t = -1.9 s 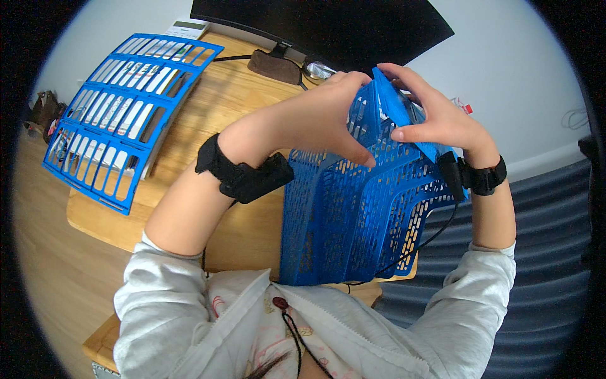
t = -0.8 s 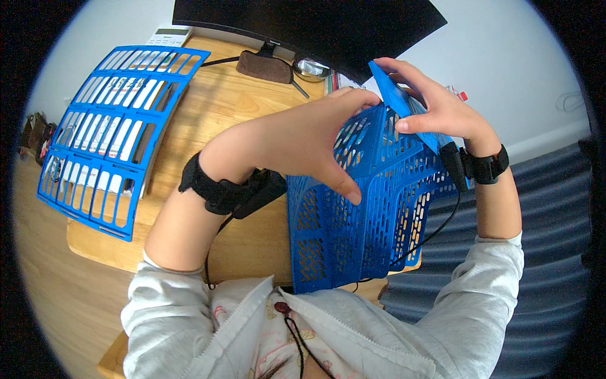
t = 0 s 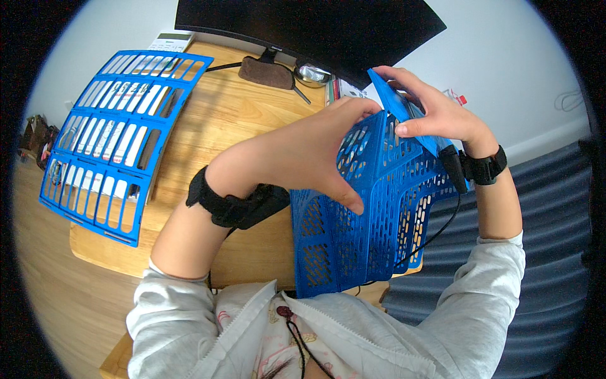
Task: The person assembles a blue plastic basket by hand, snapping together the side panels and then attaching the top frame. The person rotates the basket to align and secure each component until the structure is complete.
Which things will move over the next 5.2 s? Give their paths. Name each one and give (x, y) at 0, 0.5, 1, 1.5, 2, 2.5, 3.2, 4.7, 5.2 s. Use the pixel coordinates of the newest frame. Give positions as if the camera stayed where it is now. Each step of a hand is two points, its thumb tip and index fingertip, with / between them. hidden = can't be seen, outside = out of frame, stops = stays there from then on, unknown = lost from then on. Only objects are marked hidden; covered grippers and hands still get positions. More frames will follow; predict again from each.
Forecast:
blue perforated basket with dividers: (373, 204) (373, 202) (370, 207) (364, 205) (361, 205) stops
left hand: (352, 209)/(385, 108) (361, 211)/(386, 104) (374, 203)/(384, 105) (380, 197)/(381, 107) (382, 195)/(382, 107) (379, 197)/(381, 109) (380, 198)/(382, 110) (384, 194)/(378, 109) (386, 198)/(381, 112)
right hand: (397, 135)/(379, 70) (398, 132)/(376, 68) (402, 132)/(380, 67) (408, 134)/(384, 67) (406, 132)/(385, 64) (405, 133)/(385, 65) (408, 139)/(382, 64) stops

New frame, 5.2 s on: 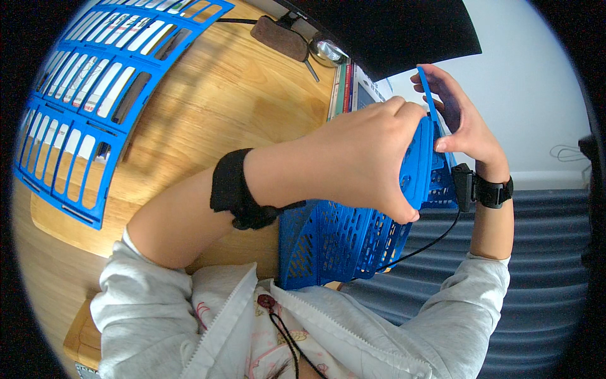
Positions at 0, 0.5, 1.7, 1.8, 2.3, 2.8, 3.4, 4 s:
right hand: (431, 152)/(425, 65) (436, 154)/(424, 65) (430, 154)/(421, 63) (430, 155)/(421, 62) (443, 119)/(418, 64) (414, 86)/(406, 80) stops

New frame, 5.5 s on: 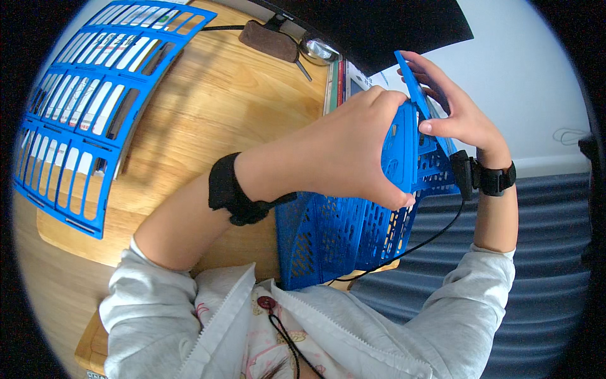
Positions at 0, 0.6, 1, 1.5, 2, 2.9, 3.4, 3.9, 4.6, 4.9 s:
blue perforated basket with dividers: (365, 203) (360, 198) (373, 193) (400, 172) (402, 172) (395, 171) (391, 168) (384, 175) (386, 177) (383, 180)
left hand: (398, 195)/(403, 99) (402, 190)/(411, 95) (395, 181)/(402, 75) (388, 183)/(408, 85) (387, 179)/(405, 79) (393, 188)/(407, 93) (396, 184)/(410, 97) (390, 169)/(408, 79) (397, 171)/(403, 55) (391, 173)/(403, 48)
right hand: (424, 132)/(408, 54) (426, 125)/(405, 52) (422, 113)/(400, 47) (415, 108)/(403, 53) (414, 108)/(400, 47) (414, 126)/(400, 49) (414, 124)/(401, 45) (415, 141)/(395, 43) (410, 147)/(399, 44) (397, 148)/(398, 37)

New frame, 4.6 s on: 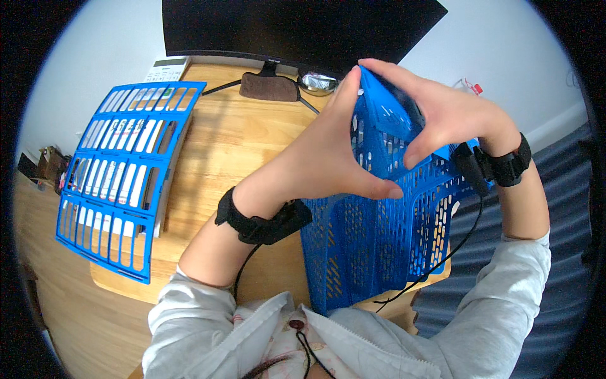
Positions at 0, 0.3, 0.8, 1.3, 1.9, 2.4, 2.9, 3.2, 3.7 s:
blue perforated basket with dividers: (382, 201) (379, 203) (378, 202) (378, 197) (376, 197) (379, 203) (365, 183) (347, 176) (300, 166)
left hand: (391, 193)/(365, 71) (386, 195)/(363, 63) (386, 194)/(358, 69) (387, 183)/(367, 69) (376, 171)/(365, 66) (360, 180)/(342, 76) (317, 209)/(311, 156) (286, 198)/(286, 158) (217, 185)/(217, 144)
right hand: (403, 163)/(361, 60) (390, 167)/(354, 54) (392, 172)/(364, 56) (391, 169)/(369, 59) (389, 160)/(373, 61) (514, 186)/(506, 159) (431, 222)/(430, 212) (429, 217)/(425, 206) (402, 197)/(397, 185)

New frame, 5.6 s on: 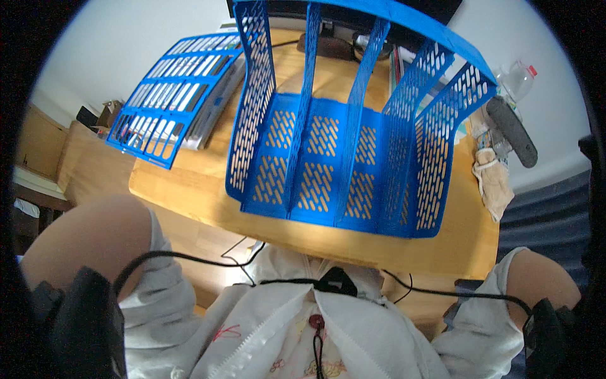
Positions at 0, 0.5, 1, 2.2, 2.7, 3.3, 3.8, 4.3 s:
blue slotted flat panel: (172, 83) (172, 83) (172, 83) hidden (306, 103) (368, 177) (384, 181) (381, 182)

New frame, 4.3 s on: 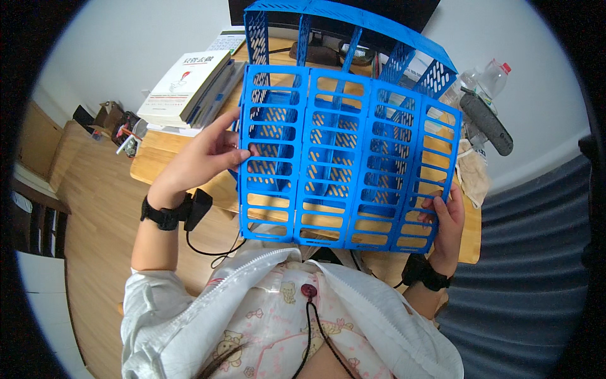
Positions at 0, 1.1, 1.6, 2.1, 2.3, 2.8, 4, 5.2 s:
blue slotted flat panel: (361, 161) (361, 158) (382, 95) (379, 152) (373, 148) (367, 148) (361, 142) (354, 152)
left hand: (247, 151)/(246, 110) (245, 152)/(246, 109) (200, 76)/(214, 46) (234, 144)/(244, 139) (237, 152)/(245, 147) (236, 151)/(249, 144) (243, 147)/(237, 124) (235, 159)/(242, 127)
right hand: (439, 195)/(439, 180) (445, 188)/(439, 178) (519, 171)/(521, 156) (483, 181)/(477, 170) (462, 184)/(464, 171) (464, 182)/(459, 171) (448, 182)/(447, 172) (437, 189)/(441, 179)

